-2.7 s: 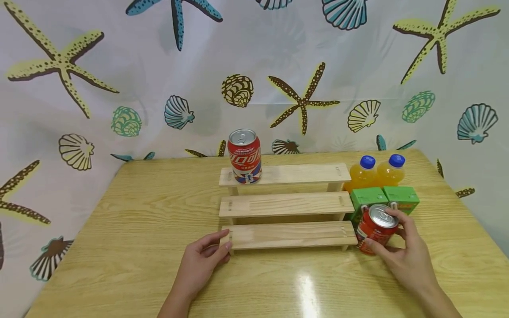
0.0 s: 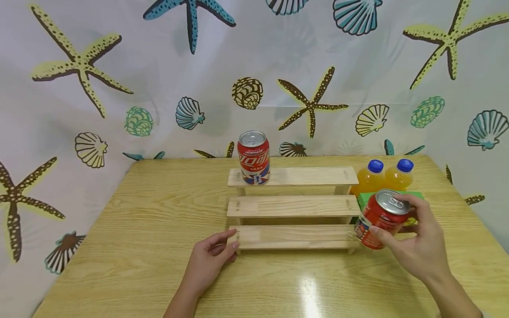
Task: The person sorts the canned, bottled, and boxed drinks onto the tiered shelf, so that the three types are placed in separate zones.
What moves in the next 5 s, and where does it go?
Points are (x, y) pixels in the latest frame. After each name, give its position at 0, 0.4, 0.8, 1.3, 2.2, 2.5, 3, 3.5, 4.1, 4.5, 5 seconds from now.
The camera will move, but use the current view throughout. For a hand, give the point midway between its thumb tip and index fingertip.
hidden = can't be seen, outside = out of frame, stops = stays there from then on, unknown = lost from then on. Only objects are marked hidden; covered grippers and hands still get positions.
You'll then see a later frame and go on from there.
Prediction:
red cola can: (382, 220) (373, 214) (366, 207) (360, 200) (358, 187) (355, 182) (349, 170) (344, 162) (343, 157) stops
right hand: (358, 206) (351, 201) (345, 194) (339, 188) (336, 176) (333, 173) (327, 160) (323, 152) (321, 148) stops

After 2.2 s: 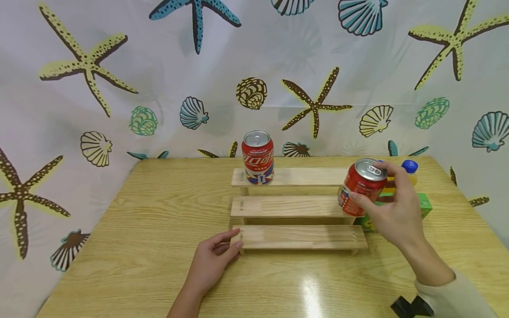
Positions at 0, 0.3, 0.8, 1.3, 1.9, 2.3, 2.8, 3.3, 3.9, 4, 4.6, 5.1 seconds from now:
red cola can: (362, 187) (359, 183) (353, 171) (348, 162) (347, 158) stops
right hand: (340, 176) (337, 173) (331, 160) (327, 152) (325, 148) (325, 148) (326, 147) (329, 149) (333, 154) (334, 155) (334, 165) (331, 172)

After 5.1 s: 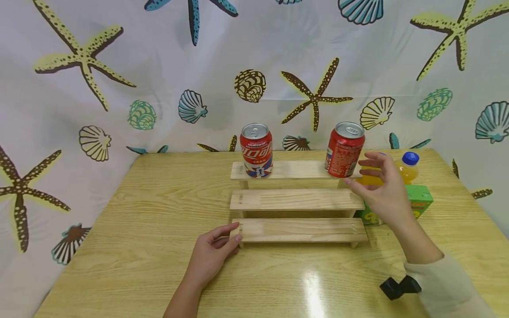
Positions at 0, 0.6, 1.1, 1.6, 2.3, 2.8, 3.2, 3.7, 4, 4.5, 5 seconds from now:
right hand: (331, 165) (333, 172) (334, 179) (337, 187) (341, 196) (345, 201) (350, 202) (355, 201) (360, 199) (368, 197) (374, 196)

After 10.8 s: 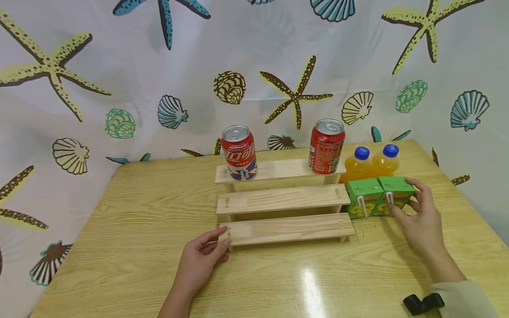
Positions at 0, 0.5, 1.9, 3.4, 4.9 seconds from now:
green juice box: (394, 196) (398, 195) (407, 197) (383, 203) (352, 201)
right hand: (370, 186) (375, 185) (387, 188) (365, 193) (336, 190)

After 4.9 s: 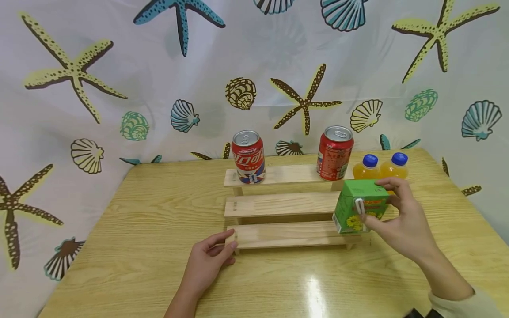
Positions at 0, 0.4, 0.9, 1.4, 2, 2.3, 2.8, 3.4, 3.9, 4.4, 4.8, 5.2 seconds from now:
green juice box: (360, 207) (354, 207) (344, 206) (333, 203) (321, 201) (313, 202) (303, 201) (294, 200) (284, 199) (278, 198) (271, 196) (267, 196)
right hand: (344, 196) (337, 196) (328, 195) (320, 193) (307, 190) (300, 189) (291, 190) (282, 188) (273, 188) (268, 187) (262, 185) (257, 184)

